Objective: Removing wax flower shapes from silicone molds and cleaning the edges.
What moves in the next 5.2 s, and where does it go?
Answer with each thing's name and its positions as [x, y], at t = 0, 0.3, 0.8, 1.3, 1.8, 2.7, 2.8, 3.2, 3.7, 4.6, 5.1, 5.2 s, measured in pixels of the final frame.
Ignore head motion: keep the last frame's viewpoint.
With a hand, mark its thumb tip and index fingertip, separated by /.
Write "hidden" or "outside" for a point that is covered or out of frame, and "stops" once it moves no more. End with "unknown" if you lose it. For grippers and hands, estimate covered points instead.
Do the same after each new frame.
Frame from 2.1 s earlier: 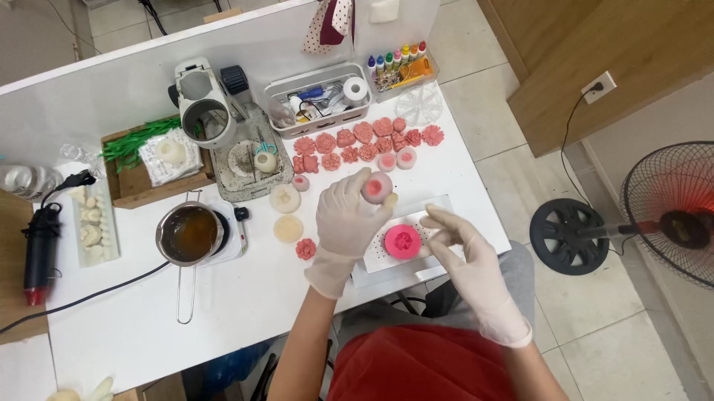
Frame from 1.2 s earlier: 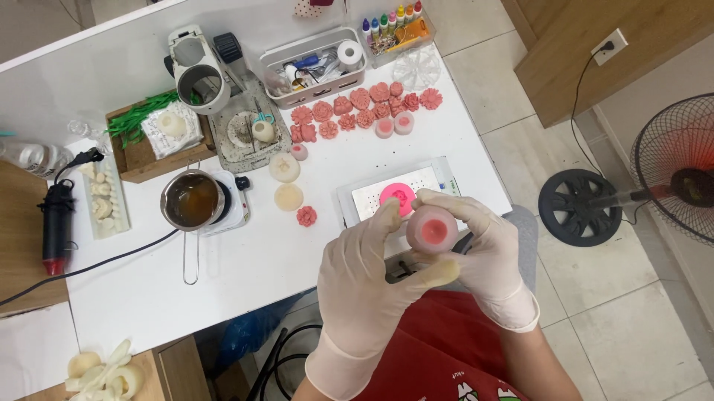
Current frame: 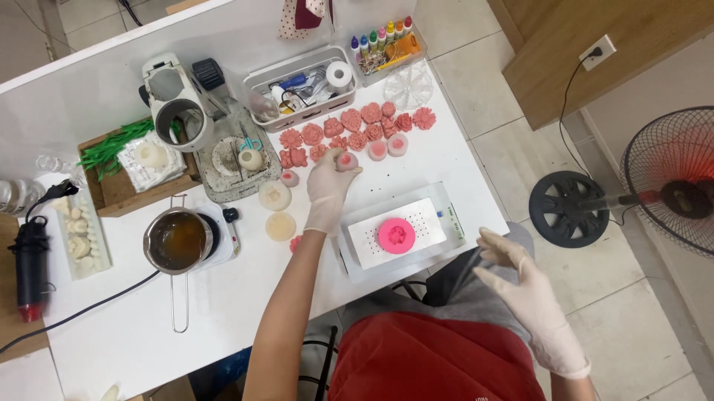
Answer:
small translucent silicone bud mold: [289, 178] [289, 178] [289, 178] [290, 175] [374, 243] [396, 285] [387, 287] [302, 328] [257, 363] [302, 391] outside outside
left hand: [362, 169]/[340, 151] [368, 164]/[355, 149] [345, 168]/[323, 160] [303, 177]/[277, 167] [395, 251]/[360, 219] [403, 295]/[383, 257] [386, 291]/[375, 256] [307, 319]/[292, 289] [273, 350]/[248, 324] [319, 384]/[297, 367] [315, 399]/[318, 391] [318, 396]/[322, 382]
right hand: [476, 273]/[483, 232] [504, 293]/[510, 263] [509, 298]/[513, 268] [505, 295]/[504, 274] [405, 270]/[403, 219] [415, 279]/[408, 257] [404, 282]/[394, 261] [327, 311]/[312, 290] [299, 329]/[281, 309] [337, 371]/[321, 354] [342, 397]/[339, 370] [340, 397]/[338, 372]

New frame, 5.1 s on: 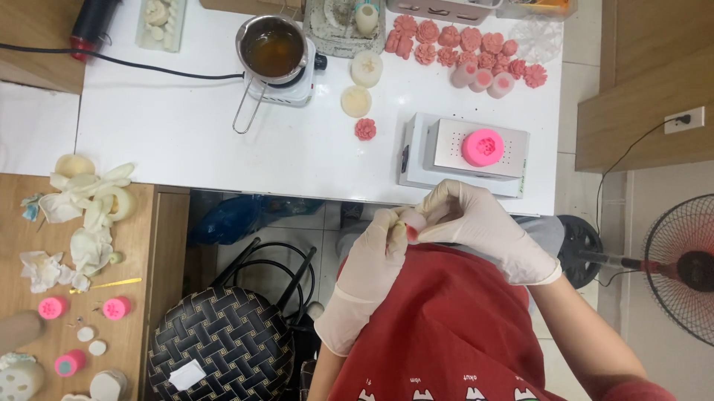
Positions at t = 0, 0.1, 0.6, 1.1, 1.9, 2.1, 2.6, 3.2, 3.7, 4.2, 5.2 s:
small translucent silicone bud mold: [412, 223] [412, 223] [415, 227] [412, 218] [415, 219] [413, 220] [410, 221] [402, 224] [402, 223] [405, 227] [396, 219]
left hand: [403, 225]/[403, 223] [402, 227]/[405, 220] [405, 233]/[410, 227] [418, 232]/[404, 233] [412, 231]/[400, 228] [403, 232]/[398, 223] [396, 228]/[395, 217] [384, 224]/[389, 230] [384, 221]/[387, 225] [388, 227]/[391, 226] [389, 222]/[378, 225]
right hand: [421, 238]/[423, 217] [421, 236]/[424, 217] [434, 235]/[417, 211] [429, 226]/[404, 207] [437, 227]/[409, 207] [432, 224]/[413, 201] [425, 214]/[414, 210] [414, 219]/[405, 210] [417, 223]/[403, 206] [423, 239]/[399, 214] [413, 218]/[412, 205]

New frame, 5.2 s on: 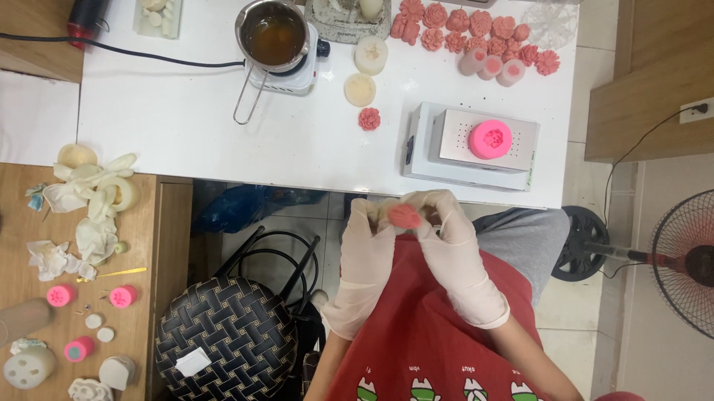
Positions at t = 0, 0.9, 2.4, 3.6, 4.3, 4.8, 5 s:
small translucent silicone bud mold: [397, 217] hidden [385, 151] [384, 153] [375, 99] [367, 51] [342, 49]
pink wax tulip bud: [404, 216] [384, 112] [580, 83] [564, 68] stops
left hand: [391, 220]/[379, 222] [408, 137]/[397, 129] [388, 167]/[379, 137] [389, 162]/[378, 140] [385, 145]/[368, 124] [380, 66]/[364, 41] [346, 60]/[336, 35]
right hand: [415, 217]/[414, 204] [375, 129]/[397, 86] [572, 84]/[585, 80] [550, 205]/[558, 201] [578, 184]/[586, 176] [617, 217]/[626, 212] [610, 222]/[618, 217]

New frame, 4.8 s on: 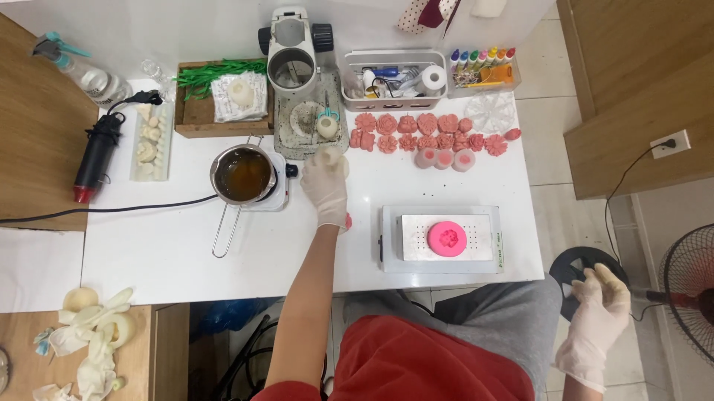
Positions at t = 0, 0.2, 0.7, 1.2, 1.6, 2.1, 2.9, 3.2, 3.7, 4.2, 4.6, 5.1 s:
small translucent silicone bud mold: [330, 157] [310, 158] [313, 135] [308, 134] [303, 119] [306, 127] [315, 128] stops
translucent silicone mold with wide opening: [444, 158] [444, 158] [444, 158] [444, 158] [444, 158] [444, 158] [446, 155] [451, 152] [512, 182] [384, 302] [371, 287] [381, 300]
left hand: [345, 166]/[327, 150] [316, 165]/[304, 147] [317, 137]/[306, 128] [307, 128]/[297, 119] [307, 118]/[296, 115] [296, 117]/[295, 117] [396, 224]/[382, 207] [427, 275]/[397, 265] [477, 290]/[438, 238] [392, 309]/[375, 255] [386, 294]/[358, 259] [378, 304]/[377, 285]
right hand: [590, 276]/[599, 268] [587, 280]/[595, 272] [562, 271]/[565, 261] [564, 276]/[566, 267] [555, 273]/[555, 264] [541, 261]/[539, 253] [440, 164]/[457, 155] [446, 158]/[460, 146] [494, 204]/[516, 162] [392, 337]/[382, 283] [394, 282]/[380, 256] [384, 289]/[383, 291]

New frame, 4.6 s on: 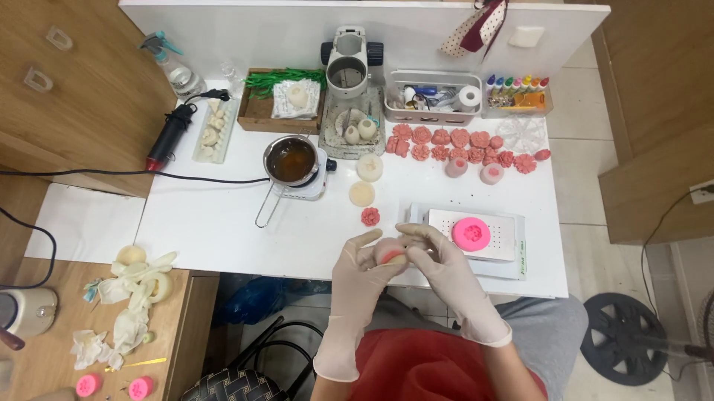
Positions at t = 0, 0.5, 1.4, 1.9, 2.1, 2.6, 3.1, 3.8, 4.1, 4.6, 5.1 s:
translucent silicone mold with wide opening: [389, 254] [396, 274] [396, 289] [391, 283] [390, 282] [382, 279] [374, 276] stops
round pink wax rose: hidden hidden [394, 294] [391, 288] [390, 290] [387, 286] [384, 282] [393, 276] [394, 277] [396, 278] [400, 271]
left hand: [403, 260]/[381, 231] [393, 275]/[395, 262] [384, 282]/[397, 276] [366, 273]/[380, 276] [368, 274]/[383, 285] [362, 278]/[372, 280] [358, 280]/[365, 279] [359, 276]/[367, 270] stops
right hand: [410, 252]/[401, 231] [400, 266]/[400, 269] [409, 287]/[411, 285] [409, 274]/[402, 282] [411, 272]/[399, 280] [398, 274]/[394, 256] [379, 291]/[387, 263] [392, 281]/[387, 263] [394, 279]/[388, 264] [398, 279]/[388, 266] [412, 265]/[394, 262]

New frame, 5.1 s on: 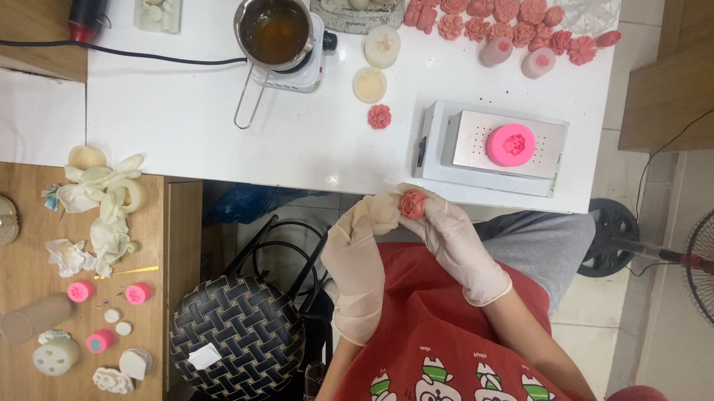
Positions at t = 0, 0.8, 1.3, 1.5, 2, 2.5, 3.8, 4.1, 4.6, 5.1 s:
translucent silicone mold with wide opening: [382, 213] [380, 212] [355, 217] [349, 216] [332, 206] [191, 307] [367, 231] [361, 232] [354, 234] [351, 241]
round pink wax rose: [413, 204] [414, 205] [421, 201] [426, 201] [486, 190] [491, 176] [584, 167] [596, 153] [593, 110] [597, 82]
left hand: [362, 213]/[373, 205] [366, 215]/[369, 202] [338, 215]/[337, 205] [334, 215]/[334, 204] [322, 211]/[313, 193] [175, 317]/[145, 354] [358, 226]/[355, 218] [355, 225]/[355, 221] [348, 233]/[348, 225] [345, 238]/[345, 230]
right hand: [430, 200]/[405, 192] [426, 203]/[405, 193] [436, 196]/[411, 190] [442, 192]/[415, 188] [514, 180]/[469, 177] [517, 166]/[475, 164] [612, 167]/[586, 148] [603, 156]/[595, 140] [584, 113]/[599, 102] [588, 81]/[607, 77]

